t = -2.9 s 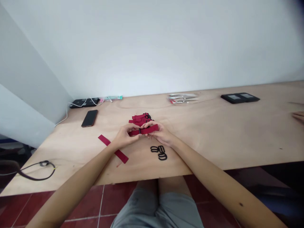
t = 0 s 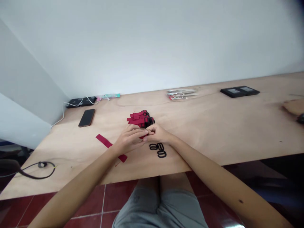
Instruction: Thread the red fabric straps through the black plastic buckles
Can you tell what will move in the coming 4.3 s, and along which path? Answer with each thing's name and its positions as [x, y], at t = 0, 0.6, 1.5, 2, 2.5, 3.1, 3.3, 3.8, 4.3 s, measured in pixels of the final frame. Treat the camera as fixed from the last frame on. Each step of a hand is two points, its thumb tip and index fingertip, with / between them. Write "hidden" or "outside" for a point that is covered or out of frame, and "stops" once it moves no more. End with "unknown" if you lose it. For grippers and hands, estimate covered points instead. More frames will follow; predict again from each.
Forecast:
red fabric strap: [142, 136] [135, 129] [139, 144] [135, 140] [134, 128] [134, 133] [134, 134] [136, 133] [142, 131]
black plastic hook buckle: [153, 146] [153, 146] [152, 144] [147, 136] [143, 131] [143, 133] [143, 132] [142, 133] [140, 132]
left hand: [145, 141]/[149, 134] [135, 132]/[140, 125] [143, 143]/[142, 141] [138, 137]/[142, 135] [132, 127]/[137, 128] [137, 132]/[141, 133] [138, 133]/[140, 132] [139, 132]/[141, 130] [139, 135]/[140, 129]
right hand: [142, 141]/[154, 135] [141, 135]/[139, 129] [155, 147]/[149, 144] [148, 137]/[146, 135] [144, 130]/[145, 131] [143, 132]/[144, 132] [143, 132]/[143, 134] [141, 134]/[145, 135] [146, 131]/[149, 134]

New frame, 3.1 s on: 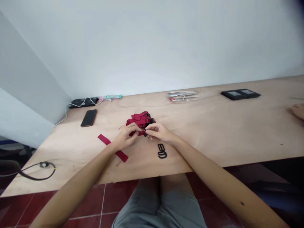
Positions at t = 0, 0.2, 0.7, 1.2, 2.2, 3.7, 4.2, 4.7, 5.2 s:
red fabric strap: [135, 133] [136, 134] [137, 134] [143, 132] [140, 137] [142, 133] [139, 131] [138, 132] [142, 129]
black plastic hook buckle: [144, 133] [144, 133] [143, 133] [141, 132] [139, 138] [142, 132] stops
left hand: [138, 132]/[142, 134] [139, 133]/[141, 133] [140, 133]/[142, 131] [140, 136]/[142, 130] [142, 143]/[147, 135] [145, 137]/[143, 129] [144, 135]/[142, 127] stops
right hand: [145, 133]/[145, 133] [144, 133]/[144, 134] [142, 135]/[146, 136] [147, 131]/[150, 134] [147, 129]/[149, 123] [142, 130]/[144, 134] [144, 131]/[144, 125] [140, 132]/[144, 132] [151, 121]/[152, 124]

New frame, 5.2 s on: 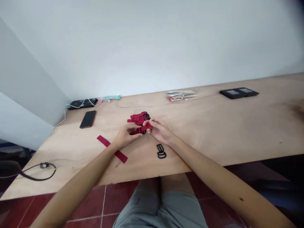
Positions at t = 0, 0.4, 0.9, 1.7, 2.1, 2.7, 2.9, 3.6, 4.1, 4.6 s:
red fabric strap: [141, 130] [138, 129] [136, 130] [136, 134] stops
right hand: [149, 121]/[150, 124] [145, 125]/[145, 122] [142, 132]/[142, 125] [143, 133]/[141, 128] [142, 133]/[141, 128] [143, 133]/[140, 129] [143, 133]/[141, 128] [141, 133]/[142, 128] [143, 132]/[144, 127] [144, 133]/[144, 128]

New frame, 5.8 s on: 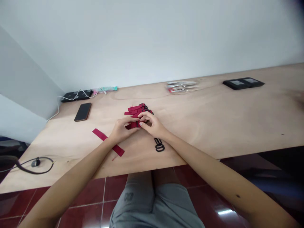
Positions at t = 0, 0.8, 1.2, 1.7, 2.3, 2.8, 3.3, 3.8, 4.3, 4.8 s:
left hand: [140, 128]/[139, 121] [137, 122]/[134, 125] [136, 121]/[134, 124] [137, 125]/[137, 120] [138, 128]/[138, 121] stops

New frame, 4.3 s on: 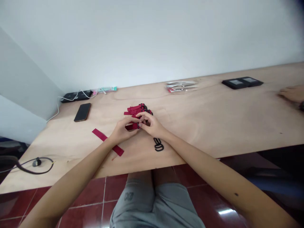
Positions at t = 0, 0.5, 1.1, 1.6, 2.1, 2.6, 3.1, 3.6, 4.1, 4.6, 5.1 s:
red fabric strap: [108, 142] [108, 142] [108, 142] [108, 142] [108, 142] [108, 142] [108, 142] [108, 140] [115, 138] [120, 135] [119, 138]
black plastic slider buckle: [157, 141] [157, 141] [157, 141] [157, 141] [157, 141] [157, 141] [157, 141] [155, 139] [149, 137] [147, 134] [147, 134]
left hand: [138, 128]/[139, 122] [138, 128]/[139, 121] [139, 128]/[128, 128] [144, 132]/[134, 126] [136, 122]/[136, 122] [132, 122]/[135, 123] [125, 122]/[126, 125] [117, 148]/[122, 144] [130, 142]/[134, 140] [137, 137]/[139, 135] [121, 147]/[123, 148]
right hand: [139, 124]/[136, 117] [139, 122]/[137, 116] [138, 124]/[136, 117] [138, 127]/[135, 118] [140, 121]/[141, 117] [142, 123]/[143, 123] [151, 129]/[151, 132] [154, 139]/[152, 138] [148, 137]/[147, 136] [147, 137]/[145, 132] [158, 137]/[154, 136]

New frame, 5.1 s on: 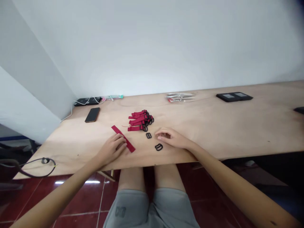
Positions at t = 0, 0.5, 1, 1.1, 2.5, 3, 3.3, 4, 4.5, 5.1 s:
red fabric strap: [123, 138] [111, 142] [119, 135] [120, 128] [135, 128] [141, 127] [144, 123] [142, 126] stops
black plastic slider buckle: [149, 136] [148, 135] [150, 130] [149, 126] [145, 124] [143, 125] [142, 124] [141, 124] stops
left hand: [126, 144]/[127, 146] [117, 137]/[117, 135] [119, 137]/[118, 138] [124, 128]/[124, 129] [143, 128]/[143, 124] stops
right hand: [158, 138]/[155, 137] [149, 137]/[148, 133] [150, 130]/[149, 129] [150, 125]/[148, 123] [144, 123]/[146, 126] [148, 119]/[151, 123] [156, 111]/[155, 115] [148, 118]/[147, 117] [145, 123]/[144, 123] [147, 122]/[143, 121]

